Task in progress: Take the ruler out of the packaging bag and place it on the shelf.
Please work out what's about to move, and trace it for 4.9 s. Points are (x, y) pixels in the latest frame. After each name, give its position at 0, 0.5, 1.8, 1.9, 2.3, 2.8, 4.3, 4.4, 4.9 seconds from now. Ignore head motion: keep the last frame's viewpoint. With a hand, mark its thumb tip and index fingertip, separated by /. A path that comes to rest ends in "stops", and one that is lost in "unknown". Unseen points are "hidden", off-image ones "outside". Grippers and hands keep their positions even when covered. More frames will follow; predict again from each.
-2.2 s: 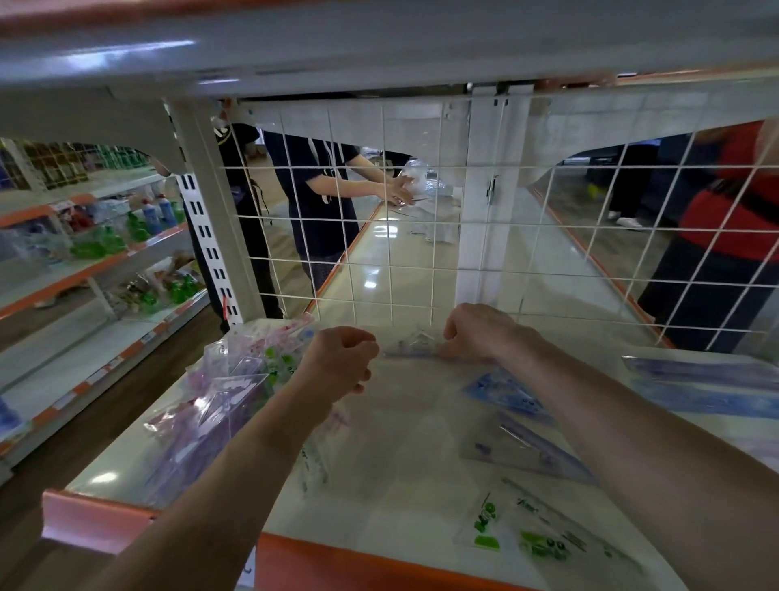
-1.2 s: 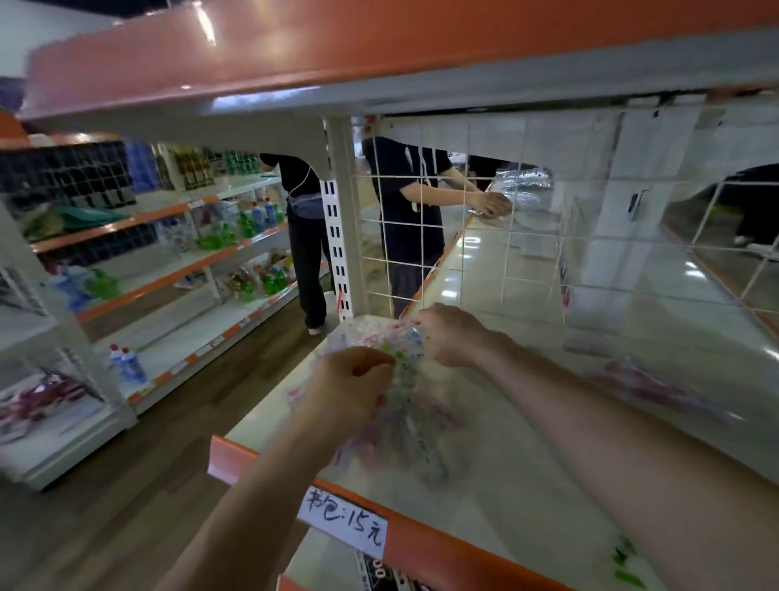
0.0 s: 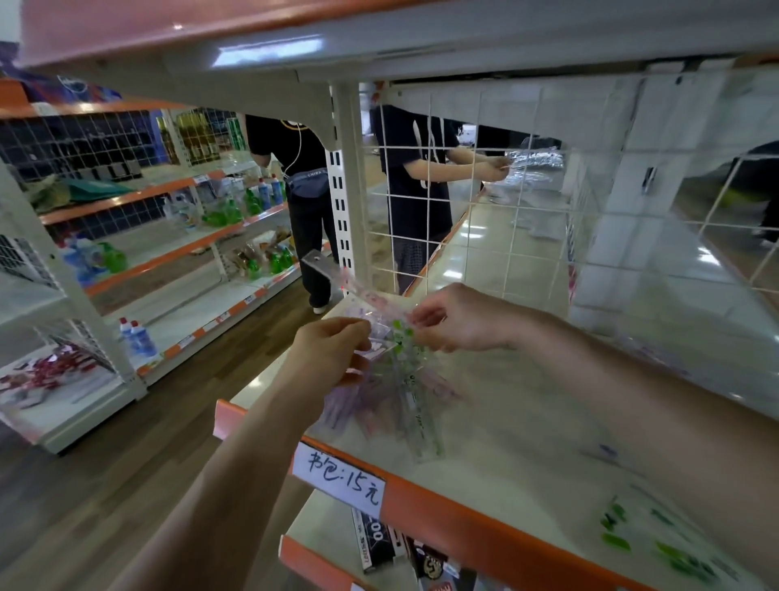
pink patterned straight ruler: (357, 289) (302, 309) (476, 304) (495, 302) (597, 322) outside outside outside outside
green patterned straight ruler: (417, 412) (414, 410) (594, 378) (626, 387) (770, 430) outside hidden hidden hidden
left hand: (366, 325)/(376, 330) (352, 340)/(367, 343) (504, 347)/(498, 350) (521, 350)/(513, 355) (612, 366)/(618, 376) outside outside outside outside
right hand: (409, 337)/(408, 336) (386, 408)/(406, 377) (639, 385)/(628, 386) (660, 400)/(637, 380) (740, 420)/(692, 355) outside outside outside outside

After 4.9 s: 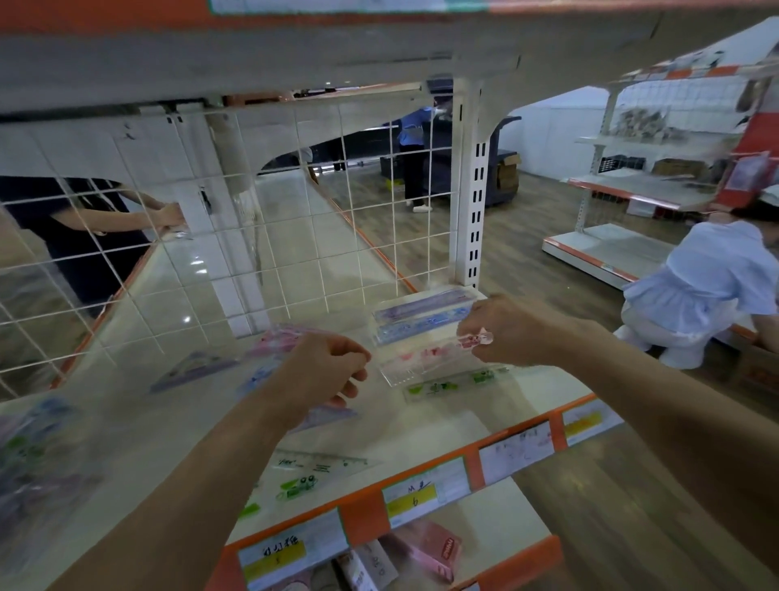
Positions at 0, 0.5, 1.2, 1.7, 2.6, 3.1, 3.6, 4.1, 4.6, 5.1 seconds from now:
pink patterned straight ruler: (438, 352) (460, 417) (447, 387) stops
green patterned straight ruler: (458, 383) (458, 383) (482, 423) (477, 409) (481, 398) stops
small purple set square: hidden hidden hidden hidden hidden hidden hidden (34, 514) (15, 490) outside
left hand: (361, 354)/(373, 357) (379, 359)/(388, 365) (387, 362)/(396, 370) (383, 361)/(392, 368) (283, 359)/(294, 366) (25, 456)/(50, 458) outside outside outside outside
right hand: (470, 344)/(467, 349) (485, 397)/(459, 388) (494, 409)/(471, 394) (465, 382)/(455, 377) (352, 363)/(349, 355) (141, 443)/(149, 441) (33, 497)/(69, 456) (42, 501)/(83, 491) (38, 453)/(35, 469) (40, 505)/(71, 469)

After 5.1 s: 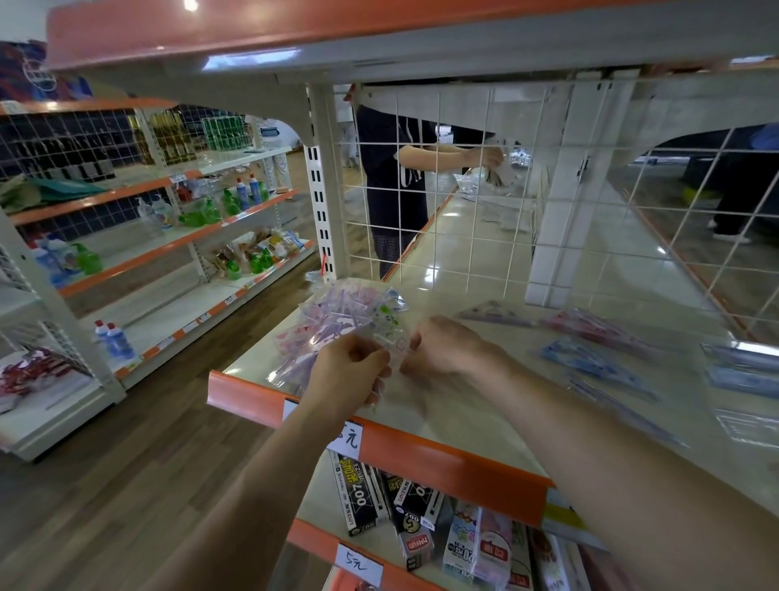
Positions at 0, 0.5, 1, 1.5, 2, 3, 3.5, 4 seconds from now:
small purple set square: (383, 347) (389, 350) (401, 352) (465, 311) (590, 319) (742, 351) (654, 325) (574, 335)
pink patterned straight ruler: (404, 375) (410, 343) (454, 315) (554, 333) (666, 368) outside stops
left hand: (379, 356)/(383, 357) (379, 351)/(384, 354) (393, 338)/(397, 340) (482, 333)/(482, 331) (611, 348)/(609, 354) (711, 380)/(731, 385) (644, 345)/(651, 344) (535, 296)/(542, 298)
right hand: (398, 358)/(410, 345) (424, 344)/(423, 345) (506, 308)/(496, 311) (659, 346)/(639, 341) (722, 386)/(703, 355) outside (673, 350)/(656, 337) (585, 304)/(576, 304)

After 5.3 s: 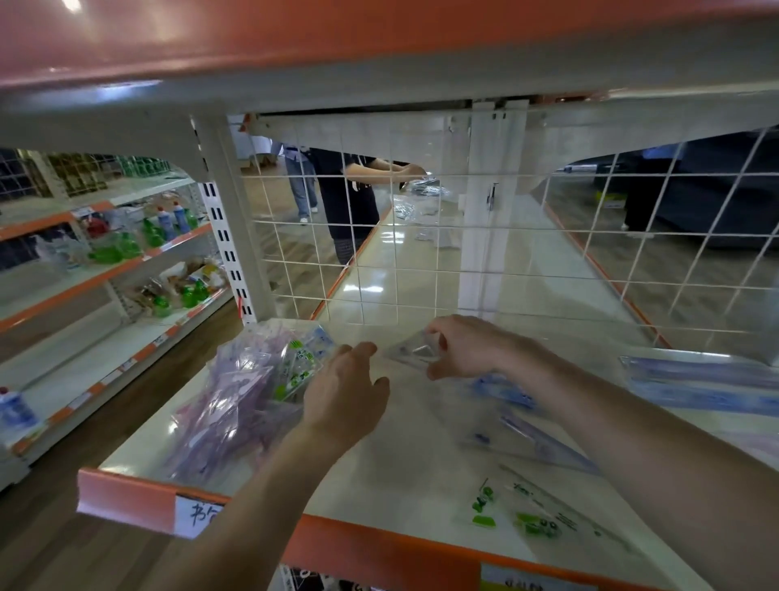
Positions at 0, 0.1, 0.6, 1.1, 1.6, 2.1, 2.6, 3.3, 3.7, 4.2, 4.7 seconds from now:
green patterned set square: (296, 367) (296, 367) (296, 367) (296, 367) (299, 355) (305, 360) (274, 371) (282, 372) (308, 363) (400, 362) (376, 356)
pale pink set square: hidden hidden hidden (329, 409) (329, 409) (329, 409) (331, 423) (335, 437) (360, 411) (430, 374) (417, 393)
left hand: (384, 371)/(374, 339) (377, 368)/(371, 337) (360, 374)/(356, 351) (298, 375)/(297, 362) (270, 395)/(273, 379) (295, 389)/(297, 382) (262, 400)/(266, 394) (270, 396)/(275, 394) (292, 389)/(299, 382) (398, 395)/(389, 386) (369, 386)/(366, 383)
right hand: (423, 372)/(425, 334) (424, 362)/(430, 335) (415, 346)/(442, 340) (363, 350)/(359, 352) (326, 354)/(324, 362) (328, 361)/(330, 371) (320, 419)/(342, 385) (327, 425)/(357, 400) (358, 399)/(347, 382) (430, 376)/(426, 367) (419, 370)/(416, 343)

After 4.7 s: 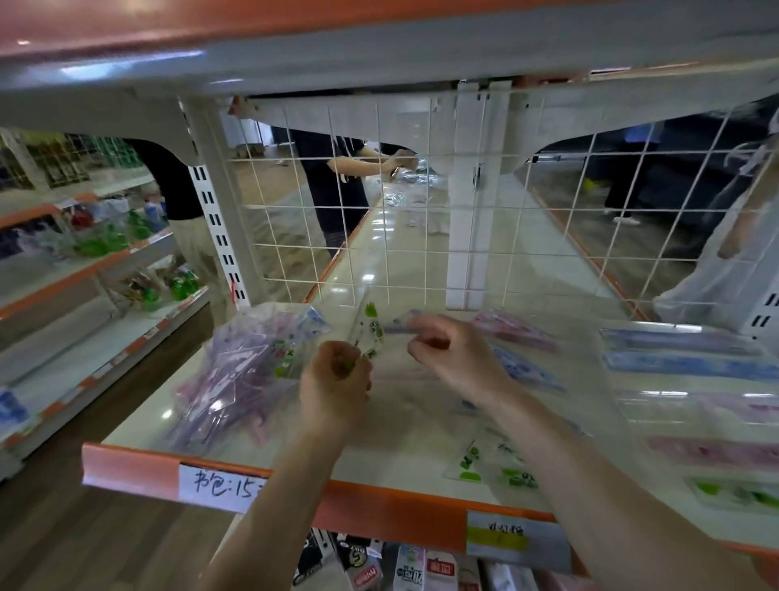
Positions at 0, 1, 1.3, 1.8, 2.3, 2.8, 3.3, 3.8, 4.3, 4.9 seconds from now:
green patterned set square: (368, 331) (355, 328) (354, 321) (375, 326) (387, 354) (396, 383) (387, 390) (405, 404) (408, 407) (369, 406)
pale pink set square: (408, 364) (396, 359) (393, 358) hidden hidden hidden hidden (396, 361) stops
long purple set square: (545, 414) (545, 414) (545, 414) (545, 414) (545, 414) (545, 414) (545, 414) (545, 414) (495, 405) (512, 400)
left hand: (361, 359)/(359, 356) (349, 349)/(350, 349) (350, 346)/(352, 348) (375, 347)/(380, 353) (365, 347)/(352, 341) (354, 349)/(353, 335) (371, 380)/(365, 361) (402, 399)/(400, 363) (406, 401)/(404, 378) (514, 426)/(471, 393)
right hand: (410, 343)/(407, 318) (417, 344)/(415, 329) (414, 350)/(412, 339) (400, 336)/(388, 327) (379, 382)/(386, 318) (395, 414)/(399, 362) (388, 410)/(389, 398) (481, 443)/(454, 394) (490, 421)/(471, 401) (523, 429)/(535, 408)

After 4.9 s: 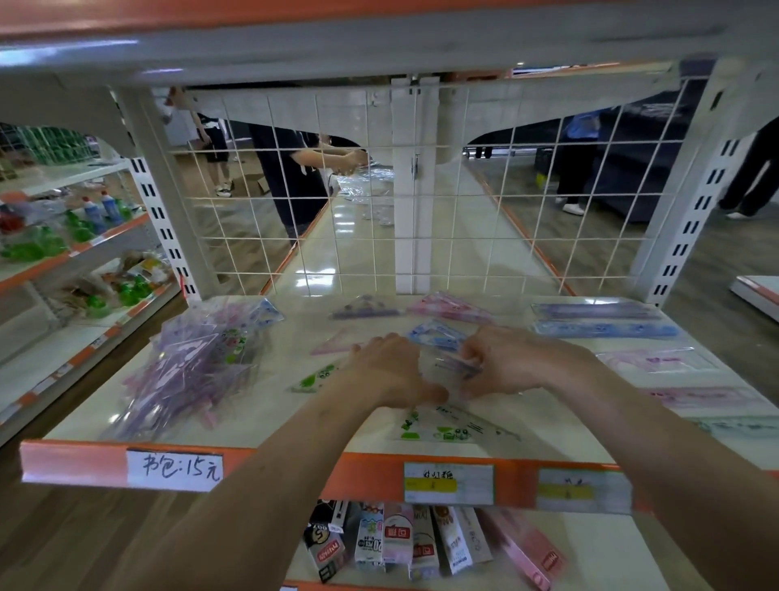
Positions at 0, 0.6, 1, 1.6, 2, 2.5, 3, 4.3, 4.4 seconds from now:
clear purple-tinted set square: hidden hidden hidden (225, 366) (229, 350) (213, 321) (150, 337) (298, 309) (302, 305)
clear plastic ruler: hidden hidden hidden hidden hidden hidden (233, 374) (388, 321) (389, 323)
left hand: (450, 391)/(415, 367) (401, 351)/(390, 328) (257, 371)/(254, 350) (189, 378)/(189, 369) (194, 373)/(186, 364) (210, 334)/(208, 318) (130, 349)/(152, 348) (309, 325)/(321, 322) (316, 327)/(328, 323)
right hand: (458, 393)/(470, 374) (429, 368)/(437, 348) (297, 368)/(308, 372) (249, 361)/(244, 379) (247, 346)/(248, 349) (212, 290)/(214, 305) (237, 367)/(247, 374) (427, 319)/(418, 311) (424, 326)/(413, 318)

